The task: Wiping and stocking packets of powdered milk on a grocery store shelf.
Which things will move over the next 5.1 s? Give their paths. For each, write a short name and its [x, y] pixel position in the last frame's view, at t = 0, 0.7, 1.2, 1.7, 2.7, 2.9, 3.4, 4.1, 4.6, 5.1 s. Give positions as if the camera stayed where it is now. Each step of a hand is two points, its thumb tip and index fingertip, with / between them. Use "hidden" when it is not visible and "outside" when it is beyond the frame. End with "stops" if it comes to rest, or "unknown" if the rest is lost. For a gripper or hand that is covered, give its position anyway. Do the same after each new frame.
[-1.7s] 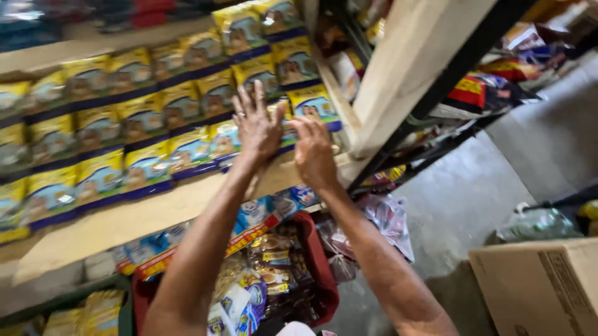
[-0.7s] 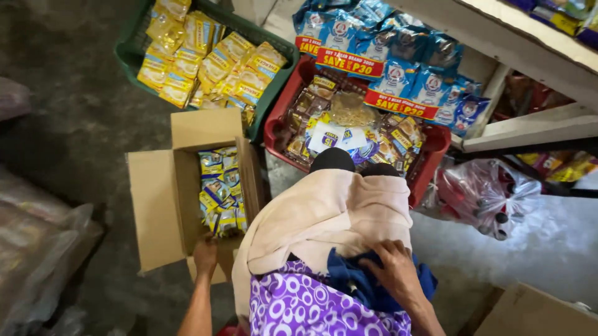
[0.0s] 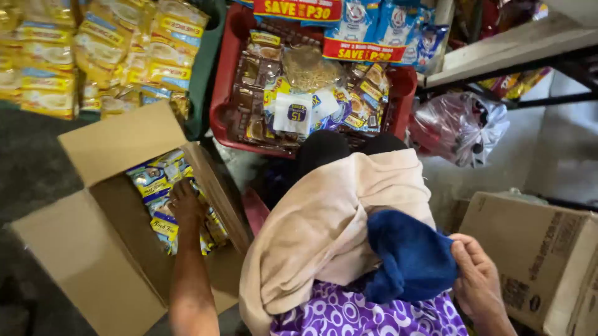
blue cloth: [409, 257] [397, 248] [394, 251] [429, 272] outside [554, 312] [526, 312] [501, 290] [515, 296] [533, 294]
strip of yellow Birch Tree milk sachets: [176, 203] [172, 204] [159, 226] [43, 280] [378, 267] [430, 312] outside outside outside [358, 305]
left hand: [203, 198]/[180, 177] [185, 205]/[174, 209] [139, 235]/[128, 228] [36, 281]/outside [353, 254]/[367, 236] [377, 324]/[423, 289] outside outside/[467, 294] [394, 300]/[397, 262] [381, 241]/[372, 227]
right hand: [461, 248]/[451, 246] [417, 252]/[411, 245] [423, 247]/[413, 239] [483, 264]/[454, 246] [584, 294]/[553, 265] [590, 298]/[560, 266] outside/[591, 259] [588, 279]/[559, 244] [596, 296]/[568, 263] outside/[585, 262]

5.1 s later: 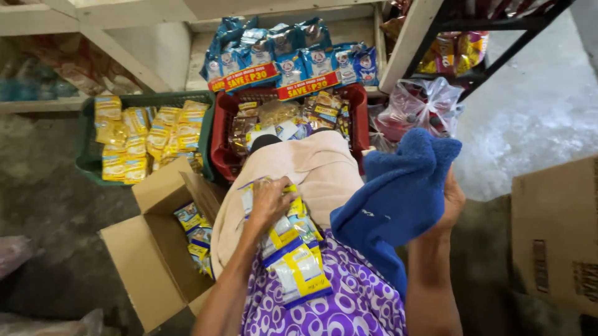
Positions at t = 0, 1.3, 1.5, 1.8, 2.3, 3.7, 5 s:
blue cloth: [397, 198] [384, 183] [341, 256] [348, 242] [323, 213] [254, 160] [280, 167]
strip of yellow Birch Tree milk sachets: [292, 247] [164, 280] [253, 281] [276, 227] [256, 215] [278, 221] [236, 148]
right hand: [449, 178]/[421, 161] [421, 164]/[407, 160] [330, 222]/[338, 209] [311, 204]/[322, 196] [327, 170]/[332, 155] [235, 152]/[224, 120] [259, 196]/[245, 168]

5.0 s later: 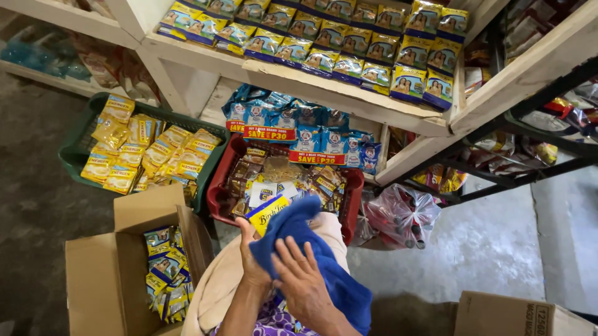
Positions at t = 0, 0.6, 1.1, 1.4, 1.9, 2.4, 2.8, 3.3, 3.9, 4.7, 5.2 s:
blue cloth: [308, 257] [312, 254] [335, 269] [336, 267] [326, 259] [315, 250] [313, 253] [326, 252] [327, 239] [298, 243] [304, 227]
strip of yellow Birch Tree milk sachets: [273, 224] [291, 298] [286, 250] [290, 249] [264, 212] [255, 206] [250, 203] [264, 221] [281, 233] [261, 193] [281, 273]
left hand: [239, 219]/[277, 207] [247, 221]/[270, 211] [246, 218]/[275, 205] [277, 223]/[297, 218] [249, 212]/[293, 203] [250, 216]/[273, 211] [235, 204]/[268, 187] [240, 211]/[270, 195] [253, 201]/[277, 190] [232, 207]/[275, 203] [235, 210]/[270, 199]
right hand: [281, 278]/[277, 248] [278, 253]/[275, 226] [301, 239]/[304, 224] [308, 233]/[307, 224] [284, 257]/[284, 236] [277, 260]/[274, 236] [275, 267]/[283, 242] [299, 210]/[296, 201] [322, 222]/[319, 215] [269, 273]/[257, 254] [276, 239]/[272, 216]

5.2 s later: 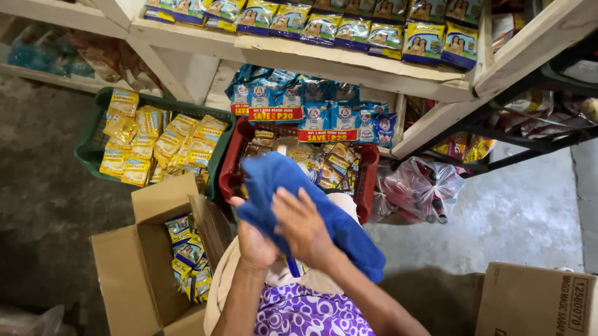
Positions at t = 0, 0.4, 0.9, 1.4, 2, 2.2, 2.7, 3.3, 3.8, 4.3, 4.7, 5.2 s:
blue cloth: [308, 215] [312, 220] [308, 221] [320, 222] [346, 241] [345, 235] [325, 240] [321, 234] [329, 234] [330, 222] [324, 229] [354, 237]
strip of yellow Birch Tree milk sachets: [288, 261] [292, 257] [260, 195] [273, 217] [279, 215] [285, 209] [273, 206] [280, 195] [266, 208] [290, 242] [271, 207] [295, 217]
left hand: [237, 200]/[272, 186] [237, 202]/[273, 190] [241, 195]/[280, 186] [245, 196]/[273, 178] [260, 211]/[282, 196] [293, 219]/[305, 205] [237, 205]/[283, 184] [256, 211]/[289, 199] [226, 205]/[266, 181] [245, 215]/[277, 200] [235, 208]/[267, 182] [272, 221]/[291, 198]
right hand: [279, 228]/[273, 205] [289, 201]/[283, 176] [283, 253]/[280, 231] [296, 211]/[288, 189] [314, 203]/[311, 193] [320, 190]/[316, 186] [288, 254]/[287, 236] [280, 249]/[272, 228] [297, 229]/[294, 211] [285, 211]/[285, 184] [290, 245]/[288, 225] [327, 199]/[318, 193]

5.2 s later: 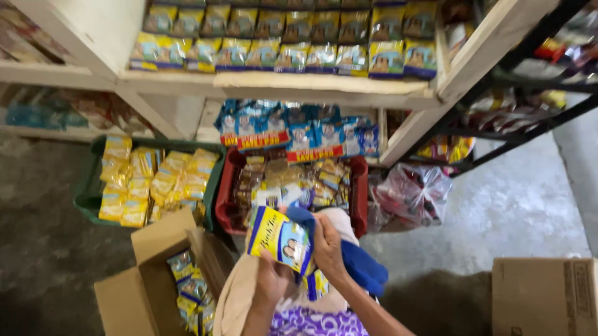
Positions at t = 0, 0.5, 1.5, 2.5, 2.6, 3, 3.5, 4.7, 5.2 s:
blue cloth: [344, 254] [348, 231] [320, 248] [332, 258] [323, 240] [319, 252] [321, 252] [353, 234] [402, 252]
strip of yellow Birch Tree milk sachets: [283, 243] [293, 244] [305, 299] [294, 265] [293, 269] [263, 232] [291, 280] [322, 251] [323, 238]
left hand: [260, 250]/[278, 224] [298, 242]/[307, 227] [266, 235]/[302, 223] [254, 238]/[288, 226] [247, 240]/[284, 226] [244, 235]/[276, 224] [249, 242]/[283, 229] [362, 298]/[341, 228] [300, 223]/[322, 201]
right hand: [313, 220]/[305, 216] [376, 218]/[361, 212] [290, 264]/[288, 237] [293, 222]/[289, 217] [301, 215]/[296, 212] [284, 276]/[282, 272] [280, 254]/[281, 233] [350, 215]/[336, 210] [418, 235]/[416, 219]

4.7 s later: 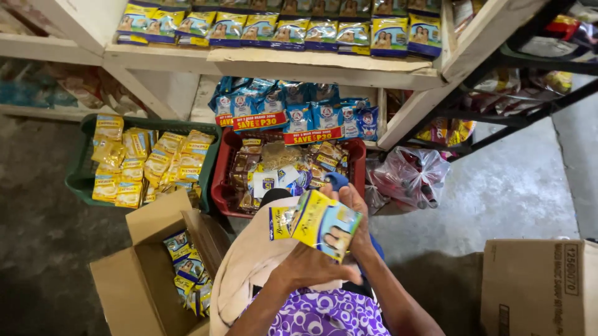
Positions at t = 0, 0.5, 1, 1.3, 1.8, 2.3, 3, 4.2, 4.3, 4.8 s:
blue cloth: [350, 210] [401, 227] [359, 280] [376, 273] [373, 234] [338, 231] [362, 216] [321, 240] [322, 242] [327, 251]
strip of yellow Birch Tree milk sachets: [320, 226] [322, 212] [306, 210] [295, 233] [309, 248] [294, 231] [335, 251] [268, 220] [268, 236] [273, 229]
left hand: [360, 272]/[339, 203] [299, 196]/[321, 174] [286, 195]/[300, 173] [221, 192]/[255, 162] [254, 204]/[293, 191] [282, 216]/[325, 207] [349, 249]/[368, 229] [243, 217]/[281, 207] [249, 218]/[286, 208] [244, 219]/[268, 207]
right hand: [348, 190]/[334, 185] [417, 210]/[415, 194] [338, 262]/[331, 249] [364, 271]/[353, 269] [382, 246]/[386, 215] [311, 232]/[311, 189] [365, 245]/[373, 206] [281, 263]/[278, 231] [279, 248]/[273, 218] [292, 242]/[298, 209]

